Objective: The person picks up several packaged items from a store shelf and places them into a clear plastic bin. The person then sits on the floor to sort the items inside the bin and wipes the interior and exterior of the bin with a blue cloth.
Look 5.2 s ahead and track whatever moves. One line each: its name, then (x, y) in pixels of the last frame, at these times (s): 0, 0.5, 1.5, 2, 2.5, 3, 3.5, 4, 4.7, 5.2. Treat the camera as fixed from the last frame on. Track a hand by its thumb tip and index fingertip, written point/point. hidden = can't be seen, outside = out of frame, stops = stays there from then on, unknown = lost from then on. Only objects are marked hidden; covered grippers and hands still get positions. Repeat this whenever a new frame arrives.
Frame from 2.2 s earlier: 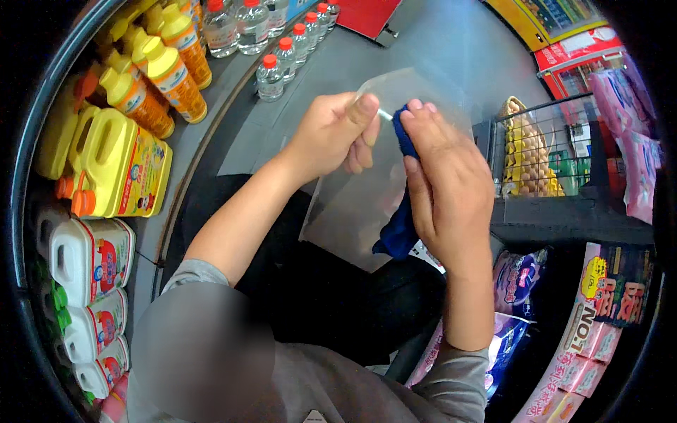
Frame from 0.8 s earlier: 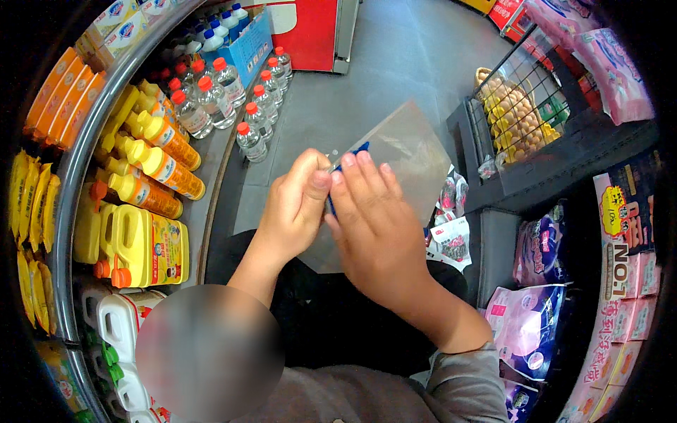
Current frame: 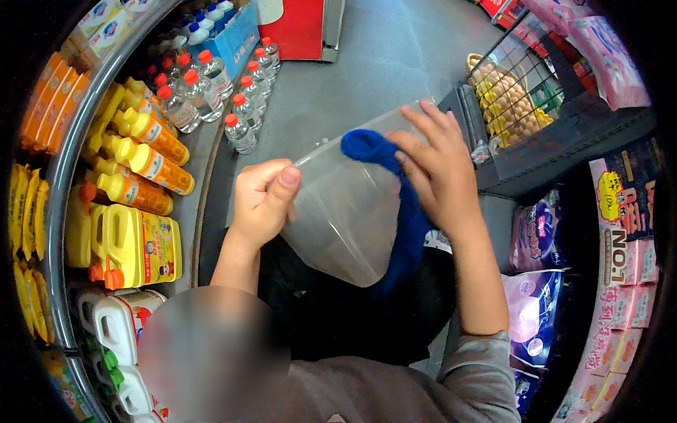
clear plastic bin: (354, 190) (365, 183) (371, 175) (356, 175) (363, 146) (344, 162) (347, 173) (337, 186) stops
blue cloth: (404, 201) (383, 184) (354, 198) (447, 166) (452, 128) (336, 157) (436, 156) (399, 153) (337, 205) (331, 212)
left hand: (289, 168)/(286, 198) (303, 150)/(302, 176) (271, 152)/(281, 174) (253, 148)/(268, 172) (242, 142)/(255, 165) (261, 104)/(269, 144) (249, 130)/(251, 161) (317, 149)/(286, 167) (317, 144)/(292, 168) (314, 147)/(292, 168)
right hand: (405, 155)/(397, 133) (370, 181)/(379, 134) (366, 222)/(365, 167) (465, 149)/(450, 144) (472, 109)/(472, 109) (355, 184)/(358, 151) (443, 152)/(439, 135) (367, 165)/(381, 125) (334, 222)/(334, 170) (342, 211)/(330, 185)

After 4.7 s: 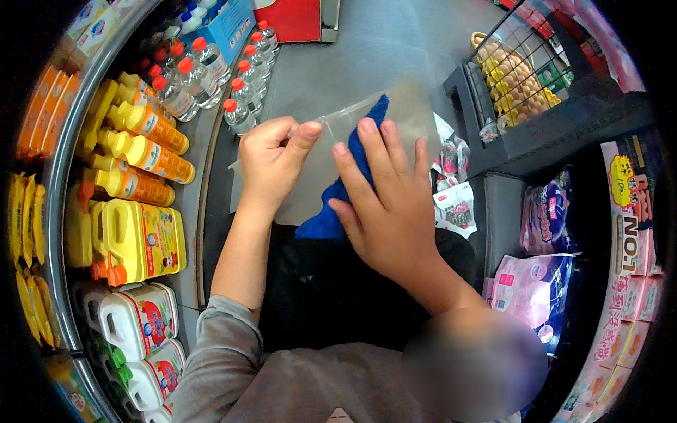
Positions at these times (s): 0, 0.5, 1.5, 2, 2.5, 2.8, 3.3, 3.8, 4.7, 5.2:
clear plastic bin: (338, 164) (343, 167) (351, 173) (353, 180) (363, 166) (355, 180) (354, 173) (362, 151) (333, 177) (327, 173)
blue cloth: (341, 185) (335, 193) (366, 210) (425, 175) (357, 155) (424, 162) (456, 162) (464, 148) (419, 159) (391, 153)
left hand: (317, 121)/(292, 148) (315, 125)/(292, 148) (291, 132)/(274, 155) (271, 127)/(264, 153) (303, 129)/(282, 152) (257, 137)/(258, 158) (226, 132)/(251, 143) (257, 114)/(269, 90) (300, 140)/(300, 129) (384, 107)/(359, 123)
right hand: (339, 204)/(336, 148) (347, 192)/(332, 163) (400, 163)/(379, 135) (449, 124)/(458, 119) (366, 185)/(357, 137) (434, 145)/(433, 123) (460, 133)/(462, 115) (454, 128)/(471, 99) (404, 151)/(428, 110) (378, 177)/(397, 121)

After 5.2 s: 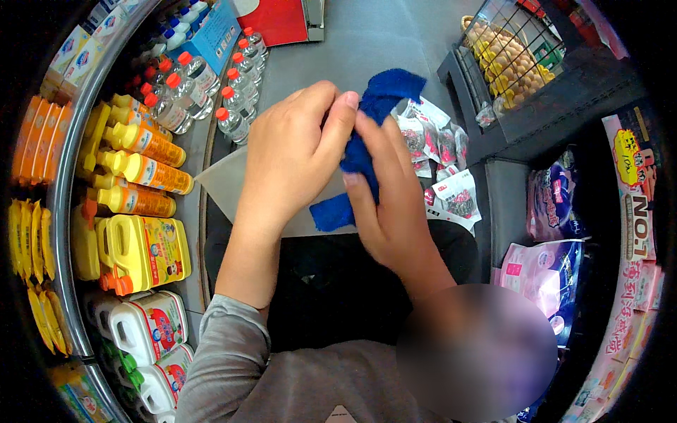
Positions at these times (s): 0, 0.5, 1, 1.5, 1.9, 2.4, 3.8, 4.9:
clear plastic bin: (301, 174) (336, 164) (352, 163) (329, 180) (326, 142) (353, 120) (338, 150) (336, 189)
blue cloth: (365, 148) (426, 139) (289, 150) (440, 147) (366, 174) (316, 161) (420, 188) (450, 185)
left hand: (351, 101)/(330, 121) (263, 97)/(252, 144) (255, 105)/(252, 147) (215, 118)/(224, 147) (216, 96)/(228, 127) (208, 106)/(229, 111) (355, 200)/(329, 210) (169, 203)/(194, 211)
right hand: (356, 174)/(367, 114) (423, 139)/(426, 117) (312, 202)/(283, 164) (442, 146)/(441, 124) (366, 200)/(362, 171) (316, 201)/(315, 169) (442, 155)/(429, 149) (438, 177)/(440, 156)

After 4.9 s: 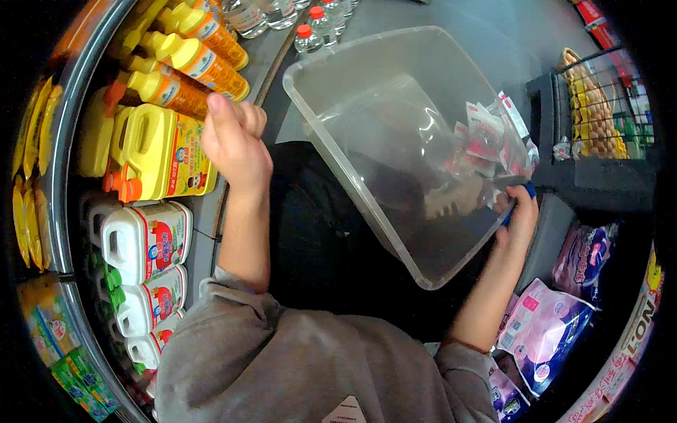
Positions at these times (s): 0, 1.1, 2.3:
clear plastic bin: (407, 153) (397, 208) (391, 223)
blue cloth: (518, 201) (548, 113) (478, 158)
left hand: (229, 99)/(257, 119) (351, 56)/(395, 74) (343, 103)/(386, 82)
right hand: (512, 188)/(519, 169) (571, 107)/(540, 88) (498, 160)/(497, 139)

